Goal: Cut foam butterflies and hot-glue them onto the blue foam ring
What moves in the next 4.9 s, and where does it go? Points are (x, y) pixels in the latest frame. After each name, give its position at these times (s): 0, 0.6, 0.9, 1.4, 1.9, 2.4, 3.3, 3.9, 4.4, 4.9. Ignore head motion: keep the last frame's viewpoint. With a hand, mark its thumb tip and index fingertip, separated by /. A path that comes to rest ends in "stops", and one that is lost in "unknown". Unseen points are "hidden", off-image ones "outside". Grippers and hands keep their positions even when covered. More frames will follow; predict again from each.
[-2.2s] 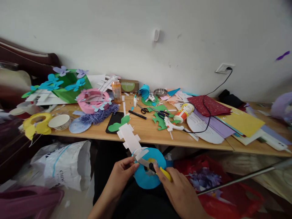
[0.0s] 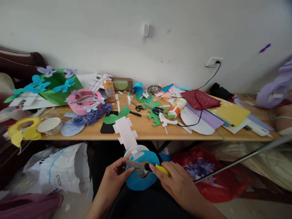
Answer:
blue and white foam ring craft with neck and green leaves: (139, 163) (140, 162) (142, 163) (143, 163) (142, 161) (140, 162) (127, 173) stops
yellow utility knife: (156, 168) (159, 165) (157, 165) (156, 165) (164, 170) (168, 163) (159, 168) (160, 166) (156, 165) (159, 166)
left hand: (134, 167)/(134, 158) (136, 166)/(136, 156) (139, 168)/(138, 157) (141, 167)/(141, 160) (138, 165)/(139, 156) (134, 162)/(136, 154) (125, 160)/(131, 155) stops
right hand: (162, 176)/(149, 166) (166, 171)/(153, 162) (163, 171)/(151, 164) (163, 171)/(151, 162) (170, 176)/(159, 167) (174, 168)/(163, 162) (166, 174)/(153, 167) (165, 169)/(153, 164) (163, 168)/(150, 164) (165, 169)/(153, 164)

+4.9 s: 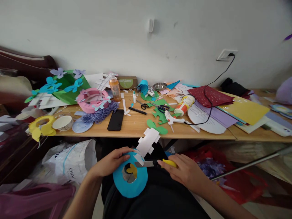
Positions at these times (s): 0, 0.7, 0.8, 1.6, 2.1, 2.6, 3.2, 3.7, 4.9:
blue and white foam ring craft with neck and green leaves: (133, 168) (132, 166) (132, 166) (135, 172) (131, 170) (130, 163) (140, 131) (139, 126) (138, 125)
yellow utility knife: (165, 163) (162, 162) (162, 162) (157, 163) (166, 166) (165, 162) (161, 131) (156, 122) (155, 123)
left hand: (131, 156)/(137, 153) (128, 156)/(133, 150) (129, 156)/(133, 150) (130, 160)/(136, 153) (129, 158)/(134, 155) (128, 152)/(134, 149) (135, 124)/(138, 123) (134, 121)/(136, 120) (135, 125)/(136, 121)
right hand: (171, 167)/(158, 162) (167, 168)/(156, 160) (167, 168)/(156, 159) (165, 168)/(153, 161) (171, 171)/(159, 164) (170, 166)/(158, 160) (165, 135)/(156, 129) (159, 124)/(151, 122) (159, 124)/(152, 123)

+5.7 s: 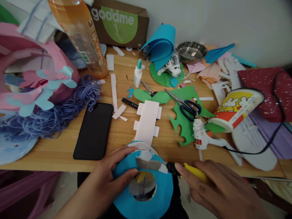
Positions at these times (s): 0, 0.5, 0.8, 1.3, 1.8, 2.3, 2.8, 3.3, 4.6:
right hand: (196, 184)/(178, 169) (197, 182)/(178, 170) (195, 182)/(178, 169) (196, 181)/(177, 167) (191, 181)/(173, 167) (194, 184)/(175, 166) (203, 180)/(179, 166) (194, 178)/(176, 165) (193, 185)/(174, 165)

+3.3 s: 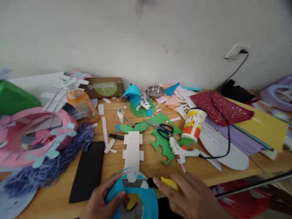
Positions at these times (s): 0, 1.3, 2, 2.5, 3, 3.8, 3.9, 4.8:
blue and white foam ring craft with neck and green leaves: (132, 193) (131, 199) stops
left hand: (126, 190)/(127, 176) (125, 191)/(128, 172) (126, 192)/(130, 173) (124, 191)/(128, 174) (125, 191)/(128, 174) (126, 190)/(129, 172) (125, 191)/(129, 172) (123, 186)/(127, 175)
right hand: (171, 191)/(154, 181) (170, 197)/(153, 182) (171, 196)/(155, 183) (171, 196)/(154, 182) (177, 197)/(158, 184) (176, 195)/(159, 183) (176, 195)/(158, 182) (180, 185)/(161, 172)

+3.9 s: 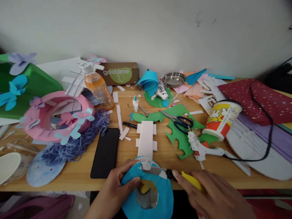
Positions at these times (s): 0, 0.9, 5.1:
blue and white foam ring craft with neck and green leaves: (147, 184) (147, 183) (186, 183)
yellow utility knife: (183, 178) (184, 172) hidden
left hand: (141, 177)/(144, 159) (139, 171)/(142, 162) outside/(140, 170)
right hand: (198, 192)/(176, 174) (203, 182)/(179, 165) (240, 218)/(203, 161)

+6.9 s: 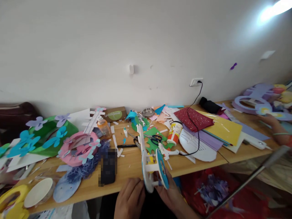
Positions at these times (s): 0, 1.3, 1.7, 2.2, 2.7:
blue and white foam ring craft with neck and green leaves: (153, 165) (149, 182) (150, 185) (148, 177) (147, 177)
left hand: (142, 188)/(145, 184) (142, 199)/(142, 202) (144, 209)/(145, 212) (140, 197)/(141, 199) (138, 195)/(140, 191)

